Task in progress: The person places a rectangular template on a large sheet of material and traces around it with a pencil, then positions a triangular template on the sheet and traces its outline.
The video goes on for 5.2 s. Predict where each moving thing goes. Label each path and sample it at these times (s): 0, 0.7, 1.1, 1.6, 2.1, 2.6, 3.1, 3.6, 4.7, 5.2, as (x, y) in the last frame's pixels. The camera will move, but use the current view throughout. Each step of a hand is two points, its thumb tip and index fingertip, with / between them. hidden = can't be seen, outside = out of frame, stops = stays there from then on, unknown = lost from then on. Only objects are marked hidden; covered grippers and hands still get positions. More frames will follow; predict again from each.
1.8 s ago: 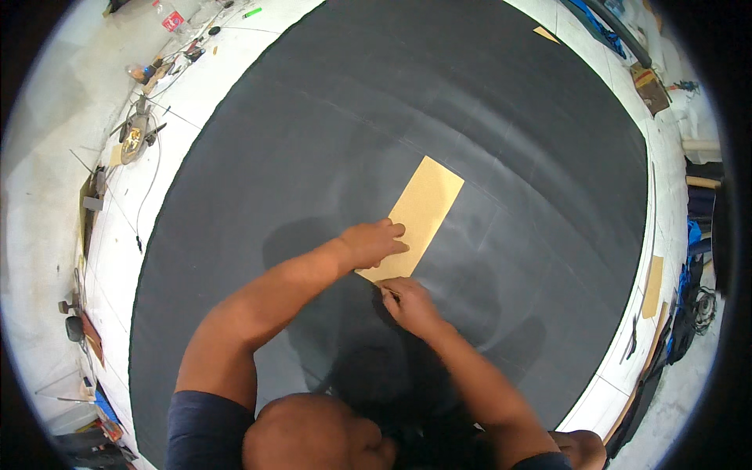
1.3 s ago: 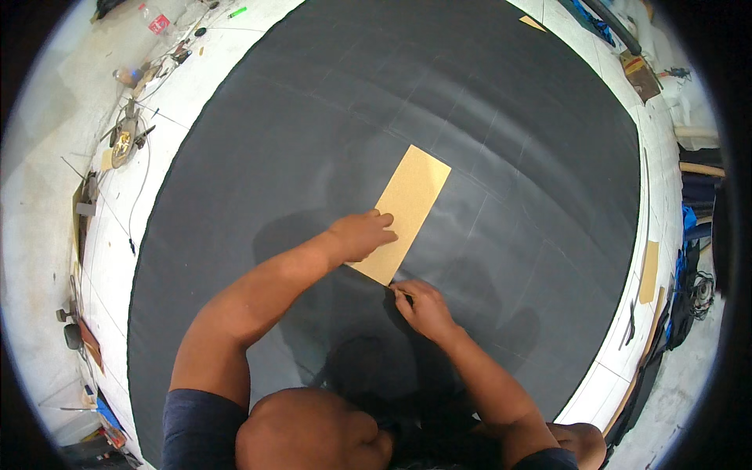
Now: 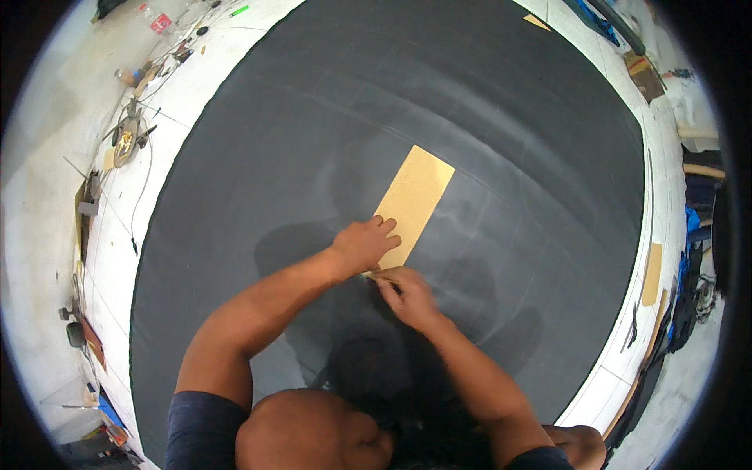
rectangular tan cardboard template: (407, 209) (408, 211) (410, 212) (405, 218) (405, 220) (410, 212) (413, 235) (407, 273) (373, 123) (373, 123)
small yellow pencil: (383, 282) (368, 243) (362, 253) (407, 173) (433, 144) (382, 208) (392, 215) (402, 221) (355, 26) (348, 58)
left hand: (373, 267)/(395, 241) (394, 281)/(393, 255) (394, 285)/(395, 265) (397, 279)/(395, 248) (396, 280)/(395, 249) (395, 283)/(395, 255) (392, 307)/(393, 283) (266, 242)/(245, 228) (271, 250)/(248, 243) (272, 249)/(249, 241)
right hand: (387, 282)/(384, 276) (362, 247)/(362, 244) (356, 260)/(356, 255) (400, 177)/(404, 173) (424, 145)/(427, 143) (387, 220)/(388, 214) (407, 257)/(404, 245) (404, 226)/(403, 215) (357, 34)/outside (354, 71)/(396, 11)

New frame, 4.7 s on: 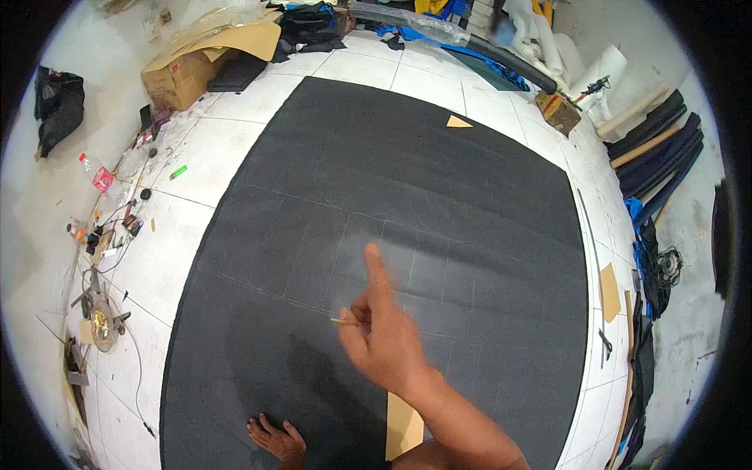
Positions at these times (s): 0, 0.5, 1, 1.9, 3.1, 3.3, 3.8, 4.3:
small yellow pencil: (343, 321) (339, 337) (292, 341) (299, 380) (363, 369) (388, 360) (418, 360) (504, 388)
left hand: (282, 421)/(258, 418) (282, 420)/(258, 416) (283, 419)/(259, 414) (289, 418)/(264, 411) (281, 416)/(256, 411) (279, 415)/(255, 410) (276, 415)/(252, 408) (267, 407)/(243, 403)
right hand: (344, 321)/(372, 247) (345, 343)/(365, 269) (305, 349)/(312, 270) (308, 388)/(307, 326) (364, 379)/(386, 334) (384, 373)/(411, 333) (415, 371)/(444, 336) (508, 392)/(505, 379)

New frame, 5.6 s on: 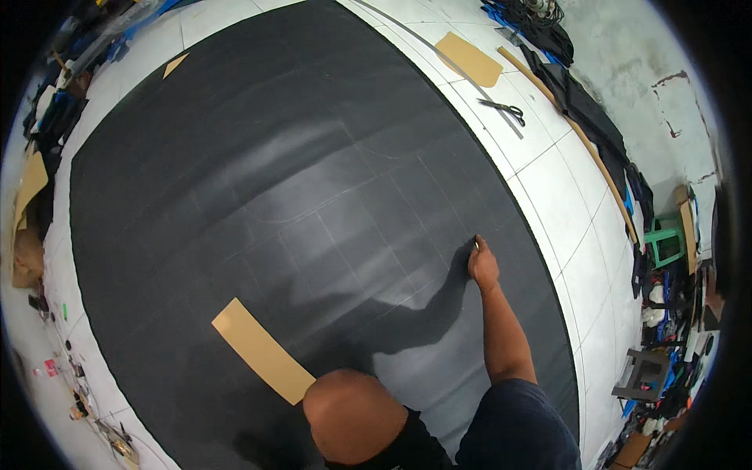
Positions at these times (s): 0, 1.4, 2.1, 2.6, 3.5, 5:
rectangular tan cardboard template: (263, 354) (263, 354) (263, 354) (263, 354) (263, 354) (222, 357)
small yellow pencil: (477, 244) (400, 302) (369, 322) (345, 344) (319, 360) (278, 349)
left hand: (221, 444)/(211, 442) (232, 449)/(215, 439) (237, 454)/(219, 441) (236, 455)/(219, 442) (239, 458)/(223, 445) (202, 396)/(203, 368)
right hand: (474, 249)/(480, 232) (401, 307)/(406, 281) (369, 327)/(368, 301) (349, 347)/(340, 321) (319, 365)/(315, 339) (270, 358)/(270, 340)

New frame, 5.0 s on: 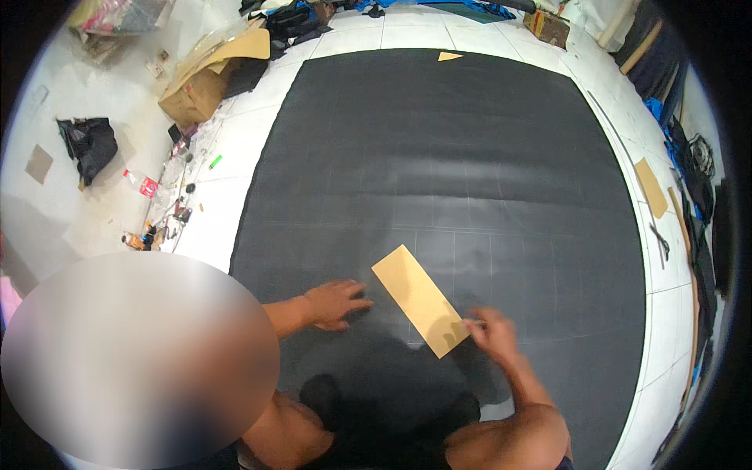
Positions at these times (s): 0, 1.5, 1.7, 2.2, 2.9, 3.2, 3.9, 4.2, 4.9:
rectangular tan cardboard template: (422, 300) (380, 171) (380, 172) (377, 180) (379, 171) stops
triangular tan cardboard template: (448, 56) (448, 56) (448, 56) (448, 56) (448, 56) (451, 58) (508, 194) (542, 296) (541, 343)
small yellow pencil: (475, 322) hidden hidden (483, 196) (455, 95) (445, 68) hidden hidden hidden
left hand: (345, 324)/(371, 301) (379, 194)/(361, 185) (376, 202)/(359, 192) (375, 221)/(357, 208) (403, 147)/(387, 138) (404, 149)/(388, 142) (398, 133)/(383, 126) (350, 177)/(344, 167) (259, 265)/(254, 254)
right hand: (464, 325)/(470, 311) (631, 210)/(637, 217) (525, 177)/(532, 177) (472, 198)/(483, 198) (463, 111)/(470, 116) (438, 68)/(447, 66) (499, 222)/(508, 205) (521, 316)/(540, 298) (518, 358)/(527, 348)

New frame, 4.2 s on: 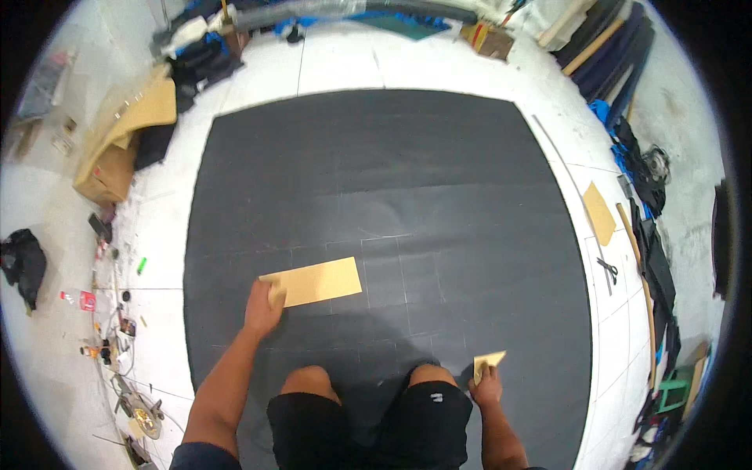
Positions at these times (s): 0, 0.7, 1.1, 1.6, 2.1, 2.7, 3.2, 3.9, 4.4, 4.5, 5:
triangular tan cardboard template: (486, 362) (490, 395) (469, 390) (361, 360) (338, 372) (334, 353) stops
small yellow pencil: hidden hidden (474, 394) (379, 368) (364, 392) (388, 404) (389, 404) (388, 406) (375, 380) (359, 356) (361, 355)
left hand: (281, 294)/(272, 281) (221, 395)/(212, 380) (263, 395)/(260, 381) (265, 414)/(261, 400) (320, 409)/(319, 391) (341, 383)/(337, 360) (340, 379)/(337, 358) (328, 373)/(331, 360) (339, 374)/(337, 357) stops
right hand: (468, 380)/(484, 361) (469, 409)/(477, 399) (477, 401)/(479, 394) (387, 365)/(383, 362) (368, 396)/(363, 384) (383, 407)/(392, 396) (388, 410)/(392, 397) (389, 410)/(391, 401) (367, 379)/(374, 372) (356, 360)/(361, 350) (357, 360)/(362, 345)

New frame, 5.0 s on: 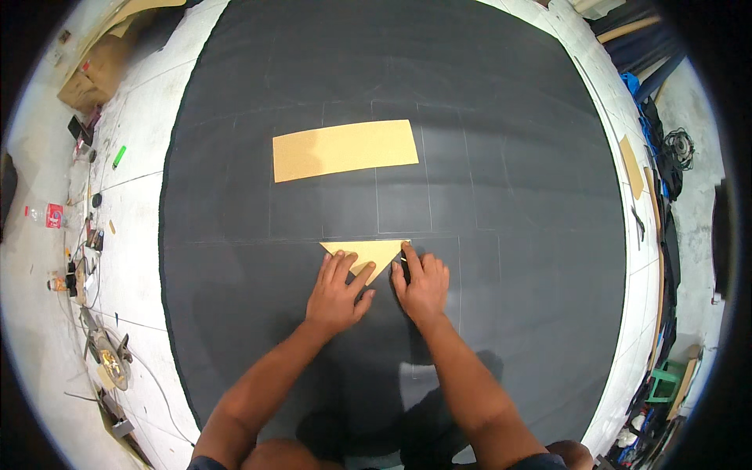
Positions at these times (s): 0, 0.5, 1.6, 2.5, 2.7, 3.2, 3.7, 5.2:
small yellow pencil: (403, 260) (405, 261) (402, 262) (406, 259) (407, 258) (406, 257) (436, 245) (342, 257)
left hand: (371, 293)/(373, 265) (372, 294)/(373, 264) (371, 294)/(372, 266) (381, 285)/(381, 256) (381, 286)/(381, 256) (383, 285)/(381, 255) (390, 274)/(382, 251) (383, 236)/(375, 248)
right hand: (397, 267)/(406, 244) (398, 268)/(407, 244) (397, 268)/(407, 244) (399, 263)/(408, 241) (399, 263)/(408, 242) (398, 263)/(407, 242) (425, 244)/(427, 238) (334, 256)/(334, 249)

